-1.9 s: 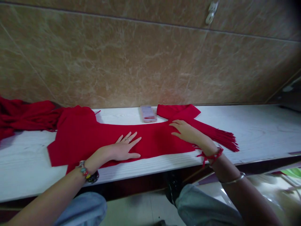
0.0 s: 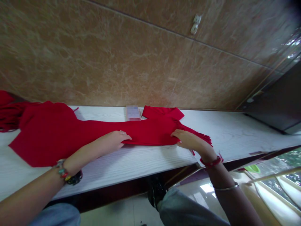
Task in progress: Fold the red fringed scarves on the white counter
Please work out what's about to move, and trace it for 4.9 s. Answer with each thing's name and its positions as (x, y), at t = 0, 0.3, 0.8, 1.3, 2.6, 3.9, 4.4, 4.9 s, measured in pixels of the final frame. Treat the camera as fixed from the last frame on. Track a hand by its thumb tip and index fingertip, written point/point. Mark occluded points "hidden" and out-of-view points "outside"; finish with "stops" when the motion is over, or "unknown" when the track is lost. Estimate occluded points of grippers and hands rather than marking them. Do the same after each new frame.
red fringed scarf: (92, 135) (92, 130) (94, 129) (90, 130) (97, 139) (101, 126) (100, 124) (93, 123)
left hand: (124, 141)/(132, 141) (126, 137)/(127, 136) (125, 134)/(126, 133) (125, 135)/(125, 135) (116, 133)/(119, 132) (107, 114)/(112, 116) (97, 114)/(102, 112) (78, 120)/(80, 118)
right hand: (179, 140)/(170, 137) (178, 134)/(172, 132) (179, 133)/(173, 128) (178, 131)/(169, 126) (195, 119)/(194, 125) (200, 118)/(198, 125) (203, 112)/(200, 114) (187, 103)/(186, 103)

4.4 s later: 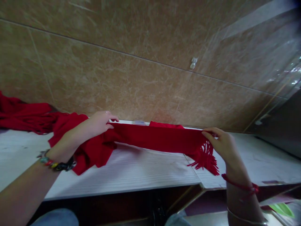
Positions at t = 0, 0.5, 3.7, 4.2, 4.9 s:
red fringed scarf: (115, 134) (109, 133) (122, 141) stops
left hand: (113, 126)/(117, 125) (100, 129)/(101, 128) (120, 154)/(123, 154) (126, 155)/(134, 156) (129, 153)/(132, 155)
right hand: (203, 132)/(201, 133) (189, 122)/(188, 122) unknown

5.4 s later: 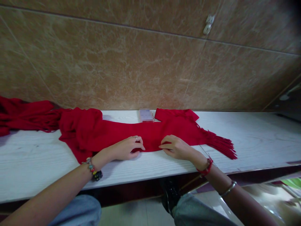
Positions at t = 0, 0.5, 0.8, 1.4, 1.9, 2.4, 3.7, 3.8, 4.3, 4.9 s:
red fringed scarf: (128, 132) (126, 132) (125, 131) (124, 131) (124, 130) (124, 134) (124, 135) (123, 132) (121, 132) (124, 134)
left hand: (140, 152)/(145, 152) (141, 147)/(145, 142) (141, 148)/(135, 133) (140, 147)/(134, 132) (138, 140)/(133, 128) (136, 137)/(130, 127) (131, 152)/(131, 138) (130, 152)/(130, 138) (131, 152)/(129, 137) (129, 142)/(129, 132)
right hand: (163, 149)/(159, 149) (158, 143)/(155, 140) (144, 143)/(142, 131) (186, 144)/(182, 136) (173, 133)/(172, 123) (175, 127)/(173, 120) (149, 140)/(148, 131) (148, 140)/(147, 131) (143, 148)/(141, 137) (148, 145)/(146, 132)

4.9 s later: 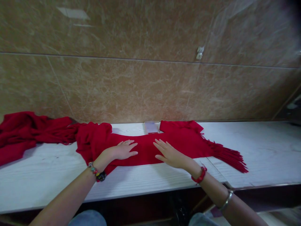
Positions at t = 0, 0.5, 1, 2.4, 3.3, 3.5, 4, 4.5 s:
red fringed scarf: (133, 146) (131, 150) (120, 149) (115, 150) (125, 144) stops
left hand: (137, 153)/(137, 144) (124, 146)/(127, 136) (88, 142)/(85, 134) (81, 145)/(93, 140) (124, 160)/(127, 155) (124, 157)/(126, 154) (124, 155)/(125, 154) (123, 153)/(124, 153)
right hand: (155, 156)/(153, 144) (145, 161)/(143, 149) (117, 169)/(118, 151) (123, 165)/(120, 154) (142, 154)/(139, 154) (141, 154)/(139, 154) (140, 155)/(137, 156) (138, 156)/(136, 156)

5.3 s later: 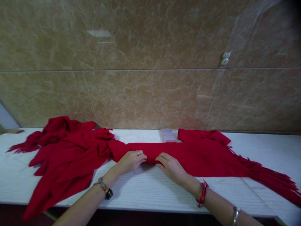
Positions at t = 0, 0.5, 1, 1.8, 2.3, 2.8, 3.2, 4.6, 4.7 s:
red fringed scarf: (142, 149) (143, 151) (144, 152) (142, 155) (143, 158) (142, 158) (143, 157) (147, 160) (147, 160)
left hand: (145, 159)/(146, 160) (144, 165)/(146, 164) (147, 174)/(151, 170) (151, 175)/(149, 152) unknown
right hand: (157, 164)/(156, 163) (158, 166)/(156, 166) (160, 171)/(155, 170) (158, 168)/(157, 155) (167, 170)/(162, 157) (164, 171)/(158, 160) (183, 168)/(177, 154) (208, 151)/(204, 143) (207, 147)/(205, 141)

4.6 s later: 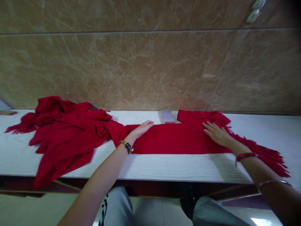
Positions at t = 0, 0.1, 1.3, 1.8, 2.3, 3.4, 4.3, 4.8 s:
red fringed scarf: (145, 139) (144, 140) (139, 135) stops
left hand: (154, 125)/(155, 125) (160, 133)/(160, 128) stops
right hand: (205, 131)/(202, 123) (205, 128)/(203, 121) (192, 134)/(188, 126) (224, 125)/(220, 123) (216, 122)/(214, 119) unknown

